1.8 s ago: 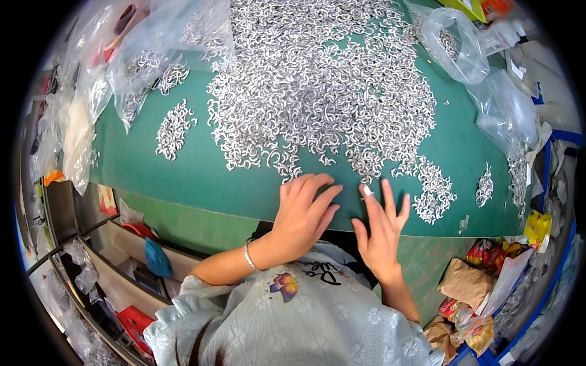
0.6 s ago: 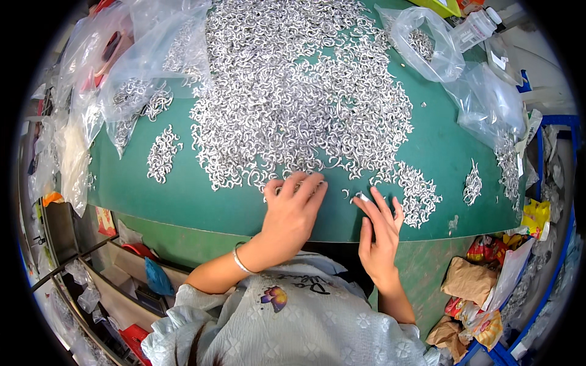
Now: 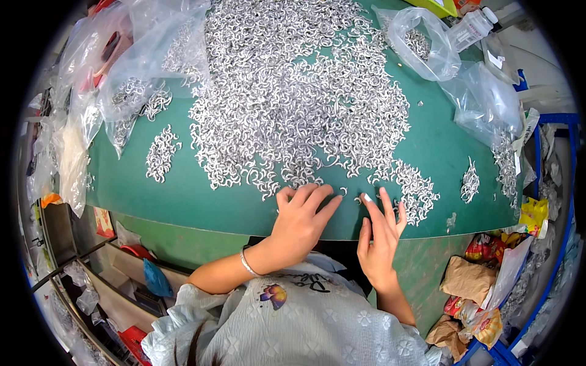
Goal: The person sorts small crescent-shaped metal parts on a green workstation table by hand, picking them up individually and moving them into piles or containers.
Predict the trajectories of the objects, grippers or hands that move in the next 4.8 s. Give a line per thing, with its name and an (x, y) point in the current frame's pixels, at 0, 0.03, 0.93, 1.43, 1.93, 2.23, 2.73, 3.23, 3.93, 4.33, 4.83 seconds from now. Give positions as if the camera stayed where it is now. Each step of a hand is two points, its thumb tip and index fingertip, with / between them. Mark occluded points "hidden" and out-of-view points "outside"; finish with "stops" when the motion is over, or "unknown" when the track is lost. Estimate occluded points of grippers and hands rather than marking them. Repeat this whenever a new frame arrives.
left hand: (324, 218)/(338, 199) (325, 218)/(338, 198) (327, 200)/(333, 187) (331, 236)/(339, 219) (307, 226)/(319, 216) (317, 223)/(330, 210) (330, 205)/(342, 182) (332, 222)/(346, 205) (323, 211)/(332, 194) (319, 218)/(333, 202) (329, 208)/(340, 190)
right hand: (367, 219)/(365, 200) (366, 219)/(364, 200) (342, 235)/(344, 210) (349, 222)/(350, 198) (356, 226)/(370, 201) (366, 223)/(389, 198) (360, 213)/(379, 184) (364, 211)/(371, 184) (349, 206)/(357, 179) (348, 213)/(357, 188) (365, 215)/(373, 193)

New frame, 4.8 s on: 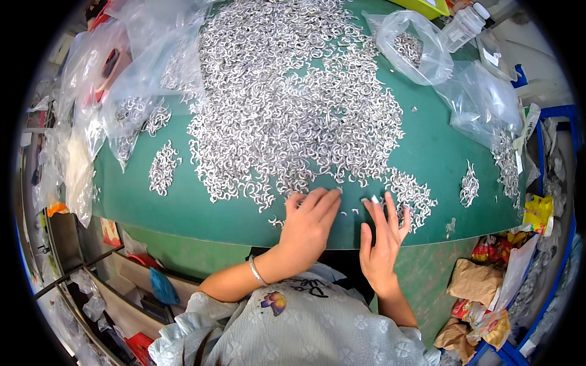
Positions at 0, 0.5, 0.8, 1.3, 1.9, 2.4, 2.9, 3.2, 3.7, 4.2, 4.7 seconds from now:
left hand: (326, 218)/(337, 200) (328, 232)/(337, 215) (321, 229)/(329, 216) (340, 225)/(351, 206) (338, 224)/(348, 207) (344, 231)/(353, 216) (339, 236)/(346, 223) (321, 229)/(328, 214) (338, 205)/(348, 182) (321, 219)/(334, 197) (327, 222)/(339, 203)
right hand: (362, 223)/(369, 202) (355, 210)/(360, 189) (349, 214)/(355, 190) (362, 220)/(374, 194) (366, 235)/(375, 212) (366, 239)/(374, 215) (356, 231)/(360, 205) (367, 232)/(375, 208) (357, 199)/(371, 171) (354, 222)/(362, 195) (365, 209)/(368, 184)

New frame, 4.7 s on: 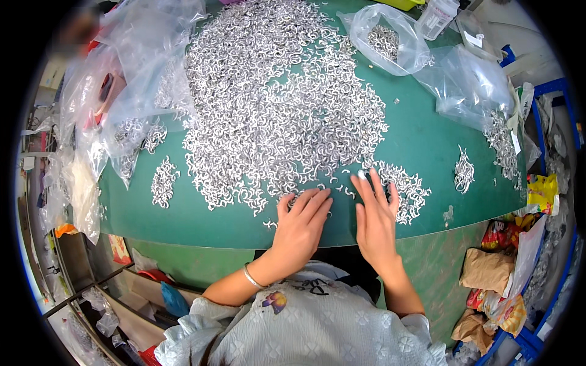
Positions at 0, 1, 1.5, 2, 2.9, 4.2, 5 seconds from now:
left hand: (321, 223)/(331, 203) (333, 237)/(343, 222) (319, 239)/(330, 228) (322, 230)/(329, 218) (296, 238)/(281, 212) (282, 237)/(275, 220) (294, 236)/(290, 223)
right hand: (357, 205)/(357, 181) (351, 203)/(342, 183) (351, 216)/(344, 196) (355, 221)/(351, 200) (323, 251)/(335, 213) (312, 251)/(310, 225) (329, 236)/(326, 217)

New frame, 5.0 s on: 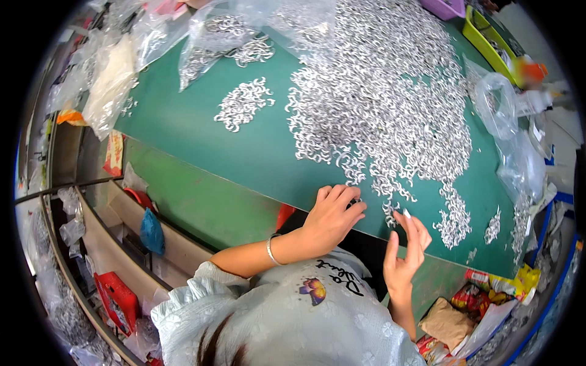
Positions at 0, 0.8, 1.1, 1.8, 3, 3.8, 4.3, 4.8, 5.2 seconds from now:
small bunch of crescent metal parts: (390, 216) (390, 216) (391, 222) (386, 220) (357, 213) hidden hidden hidden hidden
left hand: (356, 219)/(363, 206) (298, 162)/(300, 144) (375, 228)/(390, 215) (373, 226)/(383, 214) (358, 222)/(363, 209) (371, 213)/(389, 201) (373, 211)/(387, 200) (376, 213)/(391, 200) (381, 213)/(397, 197)
right hand: (393, 232)/(403, 214) (413, 231)/(416, 219) (392, 232)/(399, 219) (400, 229)/(406, 214) (382, 238)/(387, 221) (384, 244)/(398, 227) (378, 236)/(400, 213) (367, 255)/(394, 221) (380, 238)/(414, 206)

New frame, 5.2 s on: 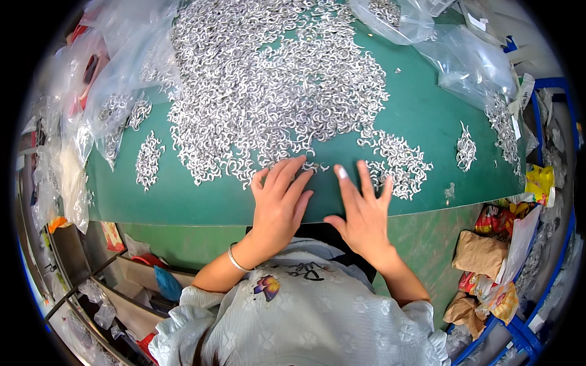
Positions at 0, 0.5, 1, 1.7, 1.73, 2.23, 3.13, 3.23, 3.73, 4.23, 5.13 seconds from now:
left hand: (305, 195)/(310, 173) (328, 177)/(352, 150) (341, 159)/(366, 138) (355, 139)/(366, 129) (358, 136)/(369, 127) (376, 133)/(384, 129) (418, 144)/(430, 134) (398, 136)/(409, 126) (360, 149)/(368, 138) (309, 183)/(317, 175) (299, 189)/(309, 170)
right hand: (325, 217)/(342, 170) (334, 199)/(363, 155) (353, 190)/(382, 152) (361, 182)/(388, 154) (362, 182)/(388, 154) (399, 161)/(415, 141) (498, 163)/(504, 163) (494, 160)/(502, 159) (442, 163)/(451, 150) (351, 151)/(360, 117) (356, 188)/(366, 150)

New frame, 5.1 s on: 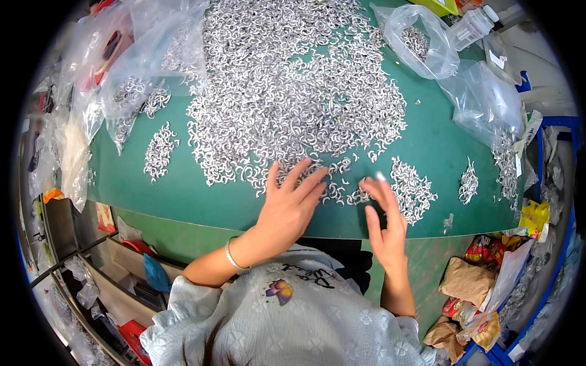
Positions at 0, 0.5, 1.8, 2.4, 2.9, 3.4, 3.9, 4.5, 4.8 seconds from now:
small crescent metal part: hidden hidden (352, 213) (349, 213) (337, 202) (332, 204) hidden hidden hidden
left hand: (310, 203)/(323, 186) (333, 221)/(347, 206) (325, 209)/(334, 190) (333, 224)/(341, 209) (307, 230)/(312, 222) (278, 230)/(278, 220) (263, 224)/(262, 215) (252, 222)/(250, 214) (261, 218)/(259, 210)
right hand: (364, 210)/(380, 175) (356, 185)/(371, 149) (362, 217)/(368, 196) (356, 222)/(361, 203) (342, 225)/(355, 196) (331, 219)/(335, 192) (319, 191)/(312, 157) (296, 204)/(294, 160) (317, 190)/(324, 153)

